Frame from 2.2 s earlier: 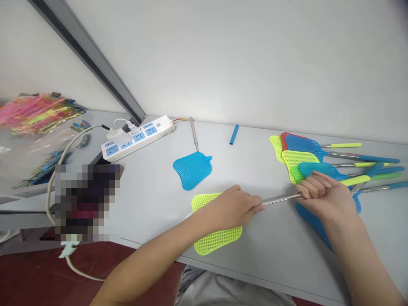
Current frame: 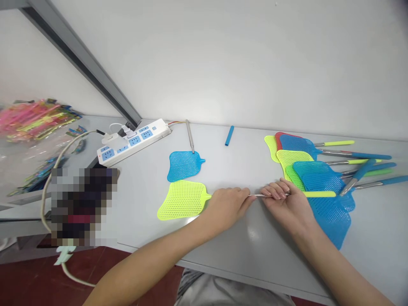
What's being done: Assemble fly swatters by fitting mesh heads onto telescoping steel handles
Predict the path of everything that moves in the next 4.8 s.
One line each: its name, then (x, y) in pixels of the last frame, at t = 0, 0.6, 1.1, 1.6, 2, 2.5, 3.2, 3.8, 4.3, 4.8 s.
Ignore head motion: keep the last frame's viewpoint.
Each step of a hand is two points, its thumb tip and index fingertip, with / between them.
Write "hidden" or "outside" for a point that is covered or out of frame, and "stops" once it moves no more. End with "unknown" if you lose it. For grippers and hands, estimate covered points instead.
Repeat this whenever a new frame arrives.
neon yellow fly swatter with telescoping steel handle: (251, 196) (249, 196) (247, 197) (253, 193) (252, 188) (262, 188) (258, 189) (256, 189) (255, 192) (253, 193)
left hand: (256, 199)/(244, 203) (261, 200)/(243, 205) (260, 200)/(242, 205) (262, 197)/(244, 201) (258, 190)/(238, 198) (253, 189)/(240, 195) (253, 192)/(253, 193) (255, 192)/(252, 194) (255, 195)/(252, 196) (253, 196)/(250, 198)
right hand: (279, 179)/(289, 193) (278, 180)/(287, 193) (277, 180)/(288, 193) (291, 177)/(306, 189) (300, 175)/(317, 185) (309, 175)/(325, 185) (301, 176)/(313, 185) (297, 176)/(308, 186) (294, 178)/(304, 188) (291, 179)/(303, 189)

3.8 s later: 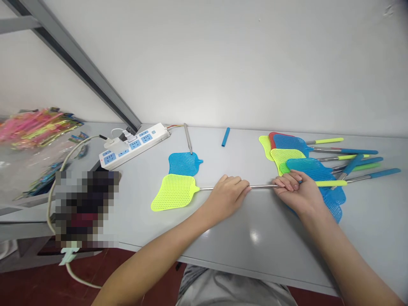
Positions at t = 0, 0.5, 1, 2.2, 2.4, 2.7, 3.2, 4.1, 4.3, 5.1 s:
neon yellow fly swatter with telescoping steel handle: (252, 186) (251, 189) (249, 190) (246, 190) (237, 191) stops
left hand: (250, 189)/(248, 191) (251, 191)/(248, 193) (249, 192)/(246, 195) (254, 193)/(242, 198) stops
right hand: (290, 172)/(300, 182) (286, 174)/(297, 184) (284, 175)/(295, 185) (278, 176)/(288, 189) (277, 176)/(287, 186) (277, 176)/(286, 188) (277, 179)/(289, 190) (280, 177)/(294, 187) stops

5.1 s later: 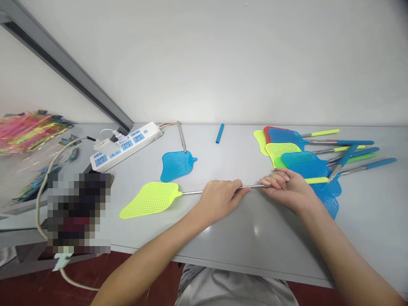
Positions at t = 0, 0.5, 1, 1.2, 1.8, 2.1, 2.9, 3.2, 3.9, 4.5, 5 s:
left hand: (248, 189)/(236, 195) (247, 190)/(236, 196) (246, 194)/(236, 198) (245, 194)/(236, 199) (247, 194)/(239, 201) (248, 193)/(239, 199) (247, 193)/(237, 197) (243, 190)/(235, 196) (238, 188)/(230, 196) (234, 187)/(230, 192) (232, 188)/(236, 186)
right hand: (274, 171)/(288, 181) (274, 171)/(288, 180) (273, 171)/(287, 181) (272, 171)/(286, 181) (274, 170)/(289, 180) (285, 166)/(301, 176) (290, 164)/(305, 175) (290, 164)/(305, 174) (285, 165)/(298, 176) (282, 164)/(294, 175) (277, 160)/(280, 172)

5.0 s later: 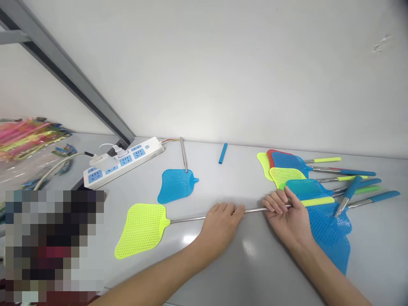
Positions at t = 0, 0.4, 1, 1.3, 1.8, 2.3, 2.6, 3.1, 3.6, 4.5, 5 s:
neon yellow fly swatter with telescoping steel handle: (227, 213) (225, 212) (217, 221) (224, 218) (216, 216) (215, 217) (215, 215) (217, 215) (215, 222) (213, 221) (225, 226)
left hand: (237, 215)/(240, 212) (239, 214)/(240, 214) (251, 222)/(244, 227) (255, 220)/(243, 223) (253, 217)/(241, 222) (256, 218)/(242, 221) (252, 217)/(239, 221) (252, 216)/(239, 221) (251, 221)/(242, 227) (248, 220)/(244, 226) (263, 228)/(250, 230)
right hand: (285, 189)/(289, 202) (279, 193)/(283, 206) (275, 199)/(281, 220) (293, 197)/(300, 218) (284, 196)/(293, 214) (291, 194)/(300, 211) (295, 194)/(305, 211) (294, 194)/(304, 210) (288, 199)/(294, 217) (273, 200)/(276, 221) (291, 197)/(302, 220)

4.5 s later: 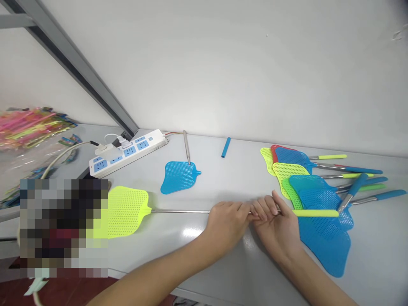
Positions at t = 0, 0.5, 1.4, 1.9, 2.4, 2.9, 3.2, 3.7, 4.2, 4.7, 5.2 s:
neon yellow fly swatter with telescoping steel handle: (214, 212) (226, 218) (231, 208) (224, 203) (228, 210) (233, 209) (228, 203) (238, 202) (244, 201) (237, 198) (220, 205)
left hand: (249, 213)/(245, 218) (263, 220)/(251, 222) (252, 212)/(241, 214) (245, 205)/(237, 209) (252, 213)/(242, 216) (253, 212)/(243, 213) (244, 207)/(234, 209) (240, 207)/(232, 208) (239, 204)/(232, 207) (239, 202)/(231, 203) (246, 209)/(238, 209)
right hand: (275, 193)/(277, 214) (294, 191)/(303, 214) (311, 188)/(324, 207) (302, 184)/(311, 195) (312, 188)/(322, 203) (326, 190)/(337, 202) (330, 190)/(342, 202) (335, 190)/(348, 202) (331, 188)/(347, 201) (329, 189)/(337, 202) (313, 189)/(322, 203)

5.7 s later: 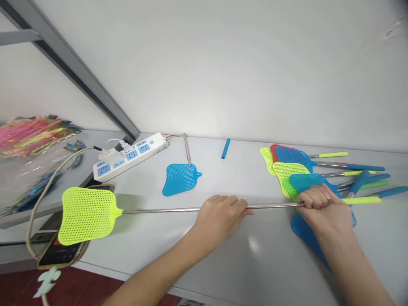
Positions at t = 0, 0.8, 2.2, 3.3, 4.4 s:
neon yellow fly swatter with telescoping steel handle: (221, 207) (209, 207) (198, 201) (243, 193) (270, 185)
left hand: (251, 211)/(239, 213) (252, 210)/(242, 211) (303, 207)/(295, 204) (243, 194)/(232, 202) (218, 181)/(211, 189)
right hand: (318, 188)/(328, 200) (307, 186)/(316, 198) (308, 185)/(308, 202) (340, 182)/(347, 198) (340, 180)/(352, 190)

